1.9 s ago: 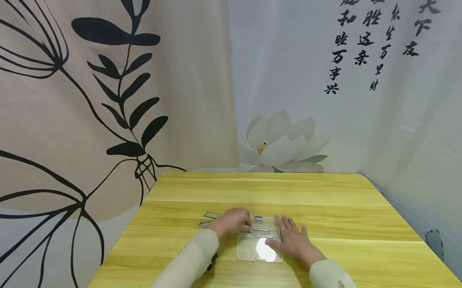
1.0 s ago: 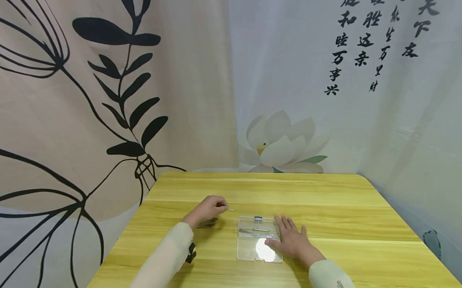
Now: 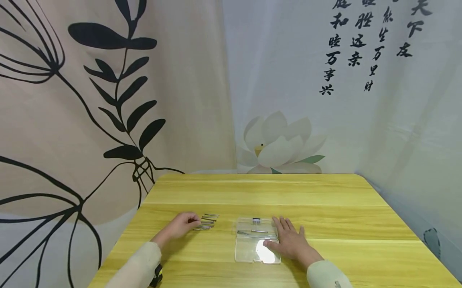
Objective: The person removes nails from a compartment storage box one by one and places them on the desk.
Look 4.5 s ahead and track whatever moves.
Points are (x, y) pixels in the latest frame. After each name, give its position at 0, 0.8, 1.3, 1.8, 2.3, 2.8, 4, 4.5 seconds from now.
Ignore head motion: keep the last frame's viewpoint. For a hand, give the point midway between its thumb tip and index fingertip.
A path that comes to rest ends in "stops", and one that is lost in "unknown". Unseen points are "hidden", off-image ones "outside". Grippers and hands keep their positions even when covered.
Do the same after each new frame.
silver metal nail: (206, 222) (204, 229) (202, 233) stops
left hand: (196, 223) (196, 230) (196, 230) (199, 227) (215, 219) (234, 218) (248, 229) (250, 231)

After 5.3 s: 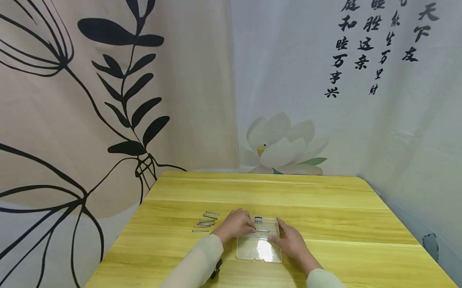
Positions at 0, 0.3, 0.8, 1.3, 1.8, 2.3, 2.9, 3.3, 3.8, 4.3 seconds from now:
silver metal nail: (261, 230) (261, 230) (261, 232) (260, 232) (259, 231) (248, 216) (225, 212) (209, 217) (201, 224) (200, 228)
left hand: (251, 231) (251, 232) (251, 232) (249, 231) (247, 228) (238, 216) (215, 213) (200, 218) (191, 225) (190, 230)

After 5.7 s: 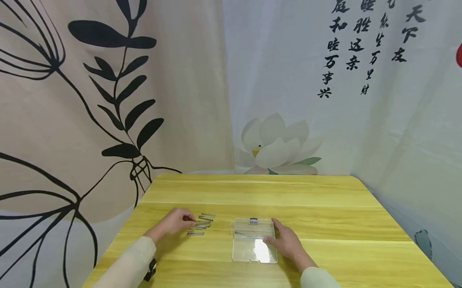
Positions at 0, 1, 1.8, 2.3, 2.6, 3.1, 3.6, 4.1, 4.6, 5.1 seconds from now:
left hand: (192, 223) (232, 217) (239, 226) (241, 227) (242, 229) (241, 231) stops

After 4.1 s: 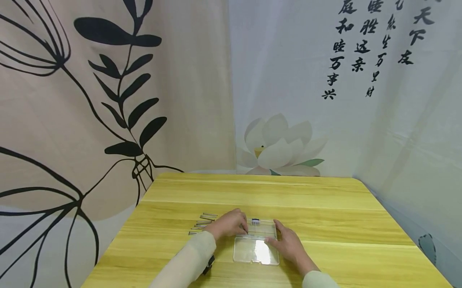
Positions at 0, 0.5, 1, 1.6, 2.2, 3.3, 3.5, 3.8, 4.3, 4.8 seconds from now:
silver metal nail: hidden hidden hidden (254, 233) (249, 219) (224, 214) (221, 213) (215, 215) (211, 216) (207, 220)
left hand: (242, 234) (243, 234) (242, 234) (243, 233) (241, 220) (218, 213) (214, 213) (210, 214) (202, 216) (197, 220)

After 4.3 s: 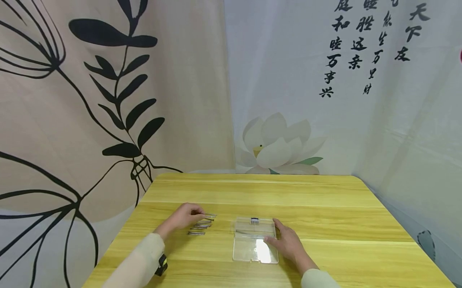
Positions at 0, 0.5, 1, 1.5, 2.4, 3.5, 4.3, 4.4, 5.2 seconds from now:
silver metal nail: (209, 216) (205, 220) (201, 227) (199, 233) (197, 238) stops
left hand: (201, 216) (195, 220) (192, 227) (191, 233) (192, 235) (208, 220) (234, 220) (236, 222) (238, 226)

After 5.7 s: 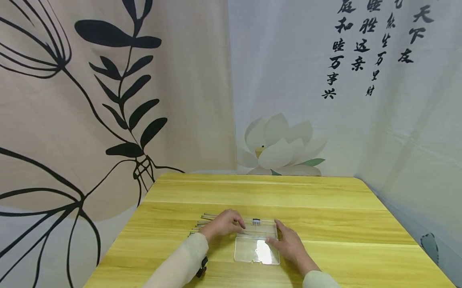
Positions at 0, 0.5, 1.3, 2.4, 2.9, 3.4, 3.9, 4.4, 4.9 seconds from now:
silver metal nail: hidden hidden (251, 233) (237, 212) (221, 210) (205, 222) (200, 234) (199, 235) (197, 237)
left hand: (240, 230) (241, 232) (241, 234) (229, 213) (213, 210) (196, 223) (190, 239) (189, 238) (207, 223)

